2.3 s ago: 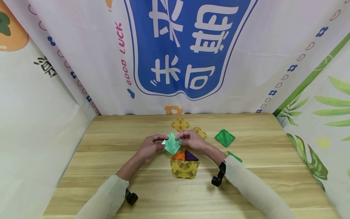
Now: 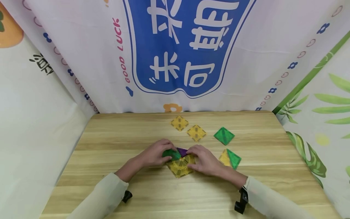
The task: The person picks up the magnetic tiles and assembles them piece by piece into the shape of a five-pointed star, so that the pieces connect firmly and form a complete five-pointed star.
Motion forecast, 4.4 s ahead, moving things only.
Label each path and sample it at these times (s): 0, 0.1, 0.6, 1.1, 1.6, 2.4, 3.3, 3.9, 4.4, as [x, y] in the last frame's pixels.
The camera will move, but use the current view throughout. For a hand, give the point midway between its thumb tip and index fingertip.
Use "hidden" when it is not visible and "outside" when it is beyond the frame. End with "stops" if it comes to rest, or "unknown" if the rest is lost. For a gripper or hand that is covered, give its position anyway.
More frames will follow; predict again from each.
green magnetic tile pair: [172, 155] [171, 157] [168, 161] stops
yellow magnetic tile pair: [179, 123] [179, 123] [179, 123] [179, 123] [179, 124] [178, 126] [175, 131] [178, 142] [178, 146]
left hand: [170, 155] [168, 156] [166, 158] [161, 130] [165, 122] [168, 124] [167, 129] [168, 139] [169, 143]
right hand: [182, 159] [181, 159] [180, 155] [181, 128] [179, 123] [175, 126] [175, 130] [178, 139] [178, 143]

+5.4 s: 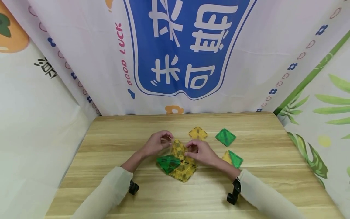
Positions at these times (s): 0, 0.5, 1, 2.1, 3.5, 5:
yellow, orange and purple pentagonal tile base: [185, 168] [184, 169] [185, 169] [191, 163] stops
green magnetic tile pair: [168, 164] [168, 164] [171, 167] [180, 173] stops
yellow magnetic tile pair: [178, 149] [180, 151] [175, 152] [172, 159] stops
yellow magnetic tile pair: [198, 134] [198, 134] [198, 134] [198, 134] [187, 135] [184, 145]
left hand: [168, 141] [178, 147] [173, 151] [176, 134] [178, 133] [175, 141]
right hand: [180, 151] [180, 163] [182, 162] [196, 134] [184, 137] [183, 143]

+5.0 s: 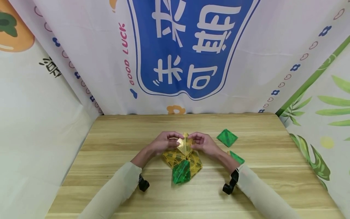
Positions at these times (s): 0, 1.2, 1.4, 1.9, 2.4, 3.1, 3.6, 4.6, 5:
yellow, orange and purple pentagonal tile base: [193, 164] [193, 164] [192, 164] [190, 160] [181, 158] [183, 151] [183, 149] [184, 146] [184, 146]
green magnetic tile pair: [181, 172] [181, 172] [180, 174] [181, 174] [186, 168] [192, 155] stops
yellow magnetic tile pair: [185, 145] [186, 148] [186, 149] [184, 149] [175, 147] [172, 144] [167, 148] stops
left hand: [177, 141] [177, 141] [180, 141] [180, 146] [170, 146] [169, 145] [194, 147] [220, 159] [222, 162]
right hand: [185, 143] [185, 150] [184, 157] [180, 159] [180, 154] [184, 146] [209, 145] [232, 159] [230, 162]

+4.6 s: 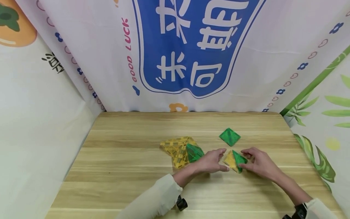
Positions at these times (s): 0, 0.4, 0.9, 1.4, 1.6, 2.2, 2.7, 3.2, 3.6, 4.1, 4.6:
yellow and green magnetic tile pair: [235, 161] [234, 160] [234, 160] [236, 161] [236, 161] [237, 167] [228, 157] [207, 144] [191, 136] [184, 132] [182, 133]
left hand: [223, 159] [224, 162] [224, 160] [225, 159] [225, 160] [226, 162] [216, 153] [196, 140] [181, 131] [173, 128] [172, 130]
right hand: [235, 158] [232, 162] [231, 161] [231, 161] [232, 162] [233, 163] [226, 153] [206, 140] [191, 132] [183, 129] [182, 130]

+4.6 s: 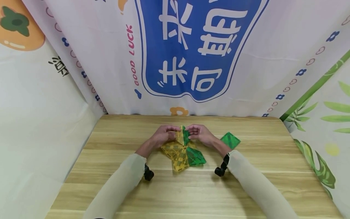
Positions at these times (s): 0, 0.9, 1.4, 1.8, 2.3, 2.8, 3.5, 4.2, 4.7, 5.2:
green magnetic tile pair: [195, 156] [195, 156] [195, 156] [197, 151] [196, 144] stops
yellow magnetic tile pair: [180, 160] [180, 160] [180, 160] [186, 161] [193, 157] [190, 156] stops
yellow magnetic tile pair: [171, 150] [171, 150] [171, 151] [172, 156] [176, 157] stops
yellow and green magnetic tile pair: [183, 136] [182, 137] [183, 139] [178, 140] [176, 142] [171, 141] stops
green magnetic tile pair: [230, 141] [230, 141] [230, 141] [230, 141] [230, 141] [230, 141] [229, 140] [228, 144] [227, 147] [226, 149]
left hand: [173, 133] [177, 133] [180, 137] [174, 141] [173, 142] [197, 139] [219, 143] [219, 145] stops
right hand: [182, 134] [187, 142] [190, 156] [193, 150] [194, 142] [214, 138] [228, 139] [228, 144] [227, 147] [227, 150]

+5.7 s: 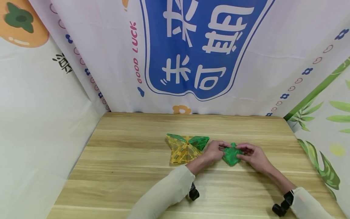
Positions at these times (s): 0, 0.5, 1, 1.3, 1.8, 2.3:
green magnetic tile pair: [232, 155] [228, 149] [210, 139] [199, 134] [188, 131] [188, 131]
left hand: [221, 152] [217, 145] [199, 134] [188, 129] [179, 126] [179, 126]
right hand: [231, 152] [227, 145] [209, 136] [198, 130] [189, 127] [188, 129]

